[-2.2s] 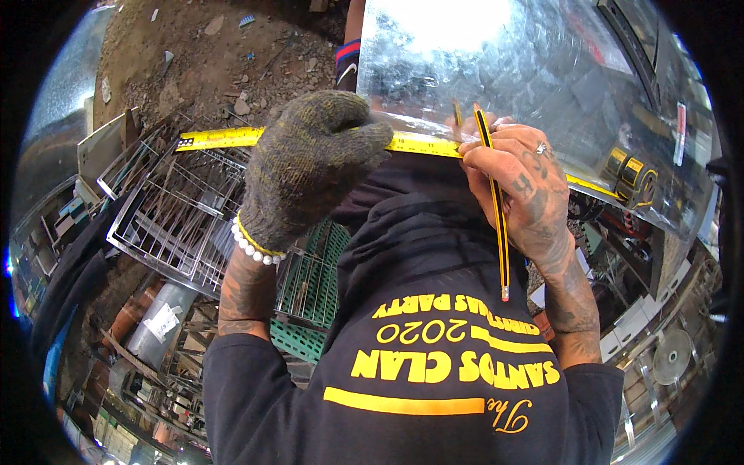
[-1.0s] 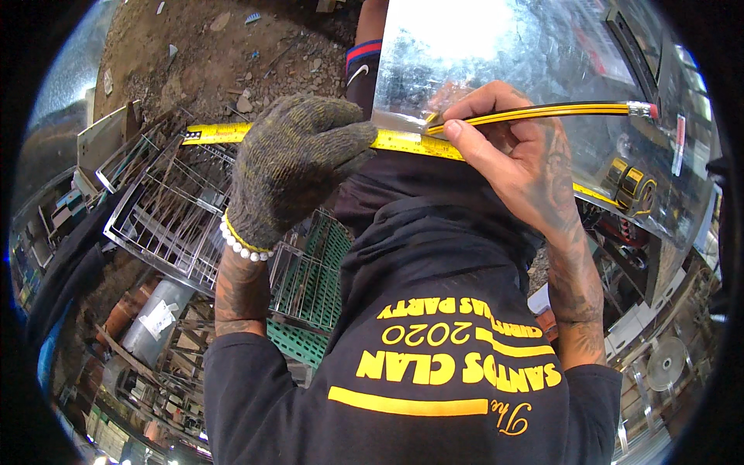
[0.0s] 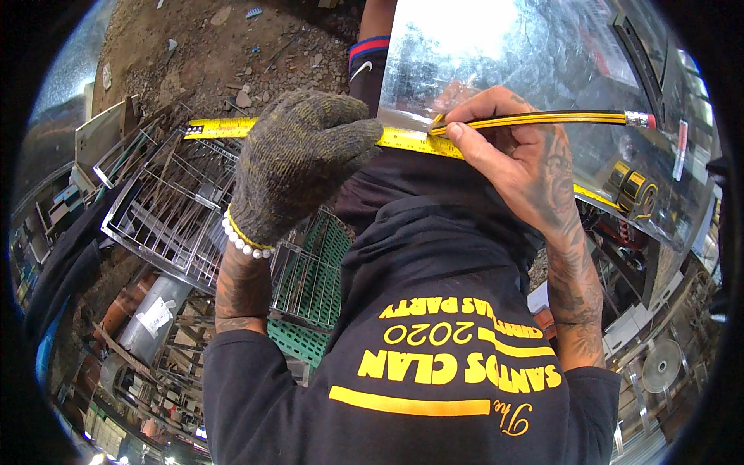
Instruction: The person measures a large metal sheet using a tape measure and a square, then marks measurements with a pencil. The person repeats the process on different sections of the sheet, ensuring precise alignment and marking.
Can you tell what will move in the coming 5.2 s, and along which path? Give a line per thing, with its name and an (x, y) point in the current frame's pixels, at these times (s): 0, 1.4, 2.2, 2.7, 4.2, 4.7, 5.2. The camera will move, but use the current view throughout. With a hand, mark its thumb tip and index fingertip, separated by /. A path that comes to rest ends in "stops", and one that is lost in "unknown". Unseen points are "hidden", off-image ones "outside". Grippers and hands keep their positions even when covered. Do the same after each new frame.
yellow and black tape measure: (631, 189) (632, 190) (630, 190) (630, 190) (652, 195) (651, 204) (667, 189)
yellow and black pencil: (544, 117) (535, 102) (522, 105) (522, 106) (643, 196) (647, 210) (662, 187)
left hand: (358, 154)/(373, 128) (359, 152)/(368, 132) (355, 156)/(370, 129) (353, 157)/(372, 129) (349, 186)/(366, 162) (462, 181)/(485, 155) (464, 113)/(470, 90)
right hand: (453, 129)/(456, 125) (438, 122)/(438, 113) (428, 126)/(426, 117) (425, 124)/(426, 119) (622, 186)/(646, 174) (635, 188)/(651, 191) (654, 166)/(665, 170)

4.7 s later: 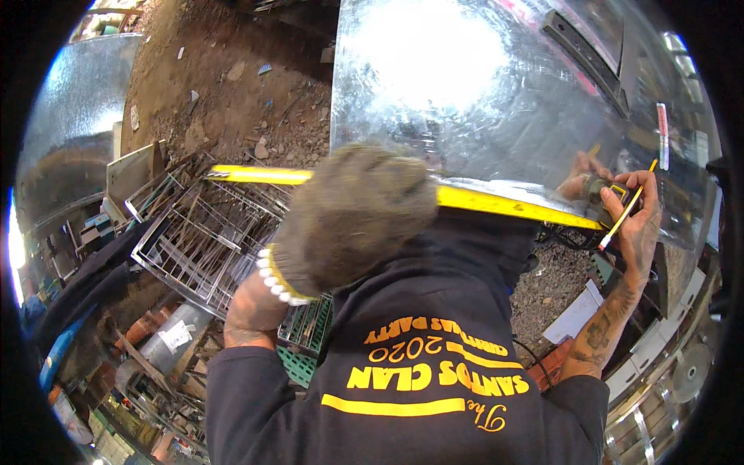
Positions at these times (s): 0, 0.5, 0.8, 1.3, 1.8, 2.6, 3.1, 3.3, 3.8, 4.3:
yellow and black tape measure: (614, 198) (640, 179) (630, 154) stops
yellow and black pencil: (628, 208) (646, 180) (653, 141) (621, 102) (396, 252) (448, 252) (449, 235) stops
metal try square with dark handle: (596, 67) (596, 67) (596, 67) (594, 65) (369, 231) (372, 213) stops
left hand: (404, 212)/(419, 188) (394, 157)/(393, 138) (331, 199)/(330, 206) (419, 243)/(419, 233) (385, 266)/(391, 237) (356, 212)/(350, 188) (364, 222)/(362, 201) (369, 228)/(365, 201) (372, 222)/(366, 198) (367, 222)/(367, 199)
right hand: (611, 190)/(629, 188) (632, 162)/(646, 162) (634, 124)/(651, 115) (594, 93)/(617, 80) (386, 277)/(388, 251) (400, 221)/(396, 214) (389, 198)/(385, 190) (389, 207)/(389, 194) stops

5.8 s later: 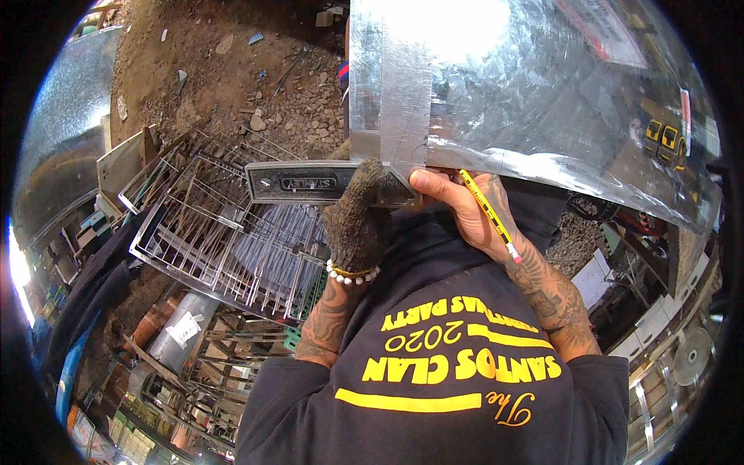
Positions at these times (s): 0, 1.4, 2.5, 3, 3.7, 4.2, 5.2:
yellow and black pencil: (489, 213) (532, 246) (499, 275) (472, 203) (477, 190) stops
metal try square with dark handle: (392, 179) (394, 177) (401, 176) (386, 175) (376, 175) (375, 175) (376, 182)
left hand: (381, 189)/(374, 169) (387, 196)/(379, 169) (394, 196)/(382, 167) (382, 190)/(373, 169) (338, 173)/(341, 139) (343, 171)/(342, 147) (344, 178)/(347, 154)
right hand: (416, 175)/(413, 171) (499, 228)/(510, 213) (470, 250)/(483, 247) (436, 192)/(420, 189) (405, 177)/(397, 168) (403, 177)/(395, 162) (404, 181)/(397, 176)

